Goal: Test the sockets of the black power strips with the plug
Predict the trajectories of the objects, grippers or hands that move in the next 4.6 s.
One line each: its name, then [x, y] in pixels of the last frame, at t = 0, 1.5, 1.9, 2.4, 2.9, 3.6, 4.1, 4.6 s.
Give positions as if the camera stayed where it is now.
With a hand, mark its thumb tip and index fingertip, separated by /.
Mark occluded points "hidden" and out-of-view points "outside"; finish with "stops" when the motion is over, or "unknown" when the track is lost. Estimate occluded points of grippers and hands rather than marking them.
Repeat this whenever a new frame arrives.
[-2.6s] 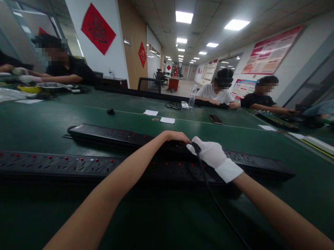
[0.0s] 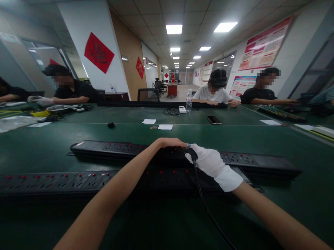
black plug with cable: [193, 153] [192, 154] [193, 154] [193, 154] [193, 154] [195, 153] [215, 152] [216, 154]
long black power strip: [178, 156] [177, 156] [179, 156] [178, 157] [179, 157] [182, 155] [186, 155] [184, 157]
left hand: [188, 146]/[187, 151] [187, 147]/[188, 151] [187, 147]/[188, 151] [187, 148]/[188, 151] [187, 149]/[188, 151] [186, 148]/[187, 150] [188, 147]/[184, 148] [196, 150]/[185, 152]
right hand: [188, 154]/[191, 149] [188, 154]/[192, 150] [188, 154]/[192, 150] [188, 154]/[192, 150] [188, 154]/[192, 150] [191, 152]/[194, 150] [209, 152]/[210, 147] [210, 154]/[209, 151]

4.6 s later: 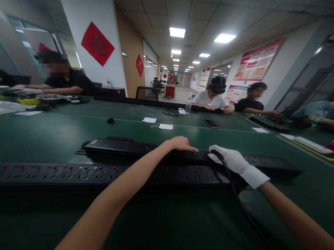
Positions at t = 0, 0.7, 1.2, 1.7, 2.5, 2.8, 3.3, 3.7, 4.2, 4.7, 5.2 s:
black plug with cable: [217, 154] [209, 151] [208, 147] [209, 147] [203, 151] [203, 153] stops
right hand: [212, 154]/[211, 151] [205, 150]/[205, 150] [199, 141]/[200, 143] [201, 146]/[203, 148] [197, 149]/[201, 148] [197, 151]/[200, 149] [199, 153]/[201, 150] [199, 153]/[203, 151] stops

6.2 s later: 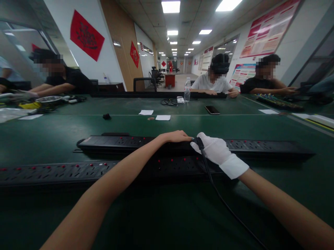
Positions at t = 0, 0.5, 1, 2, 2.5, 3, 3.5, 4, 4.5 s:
black plug with cable: [199, 143] [197, 141] [197, 141] [205, 135] [219, 123] [194, 130] [195, 135] [192, 138] [192, 137]
left hand: [193, 138]/[189, 144] [193, 138]/[189, 144] [189, 137]/[189, 141] [186, 133]/[188, 135] [187, 136]/[187, 135] [186, 135]/[187, 135] [185, 135]/[188, 136] [186, 135]/[188, 138] [185, 136]/[186, 139]
right hand: [193, 142]/[200, 140] [203, 153]/[202, 140] [212, 150]/[209, 136] [200, 133]/[201, 132] [209, 123]/[206, 126] [187, 127]/[188, 124] [188, 133]/[190, 135] [187, 139]/[190, 134] [189, 150]/[188, 135]

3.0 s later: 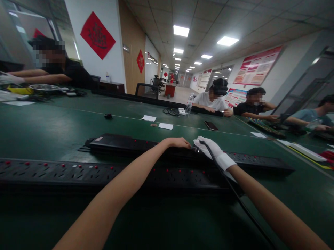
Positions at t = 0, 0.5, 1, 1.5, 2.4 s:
black plug with cable: [201, 144] [202, 149] [199, 151] [198, 151] [201, 151]
right hand: [194, 140]/[194, 137] [195, 146]/[195, 148] [193, 151]/[196, 147] [195, 163]/[194, 148] [206, 164]/[205, 153]

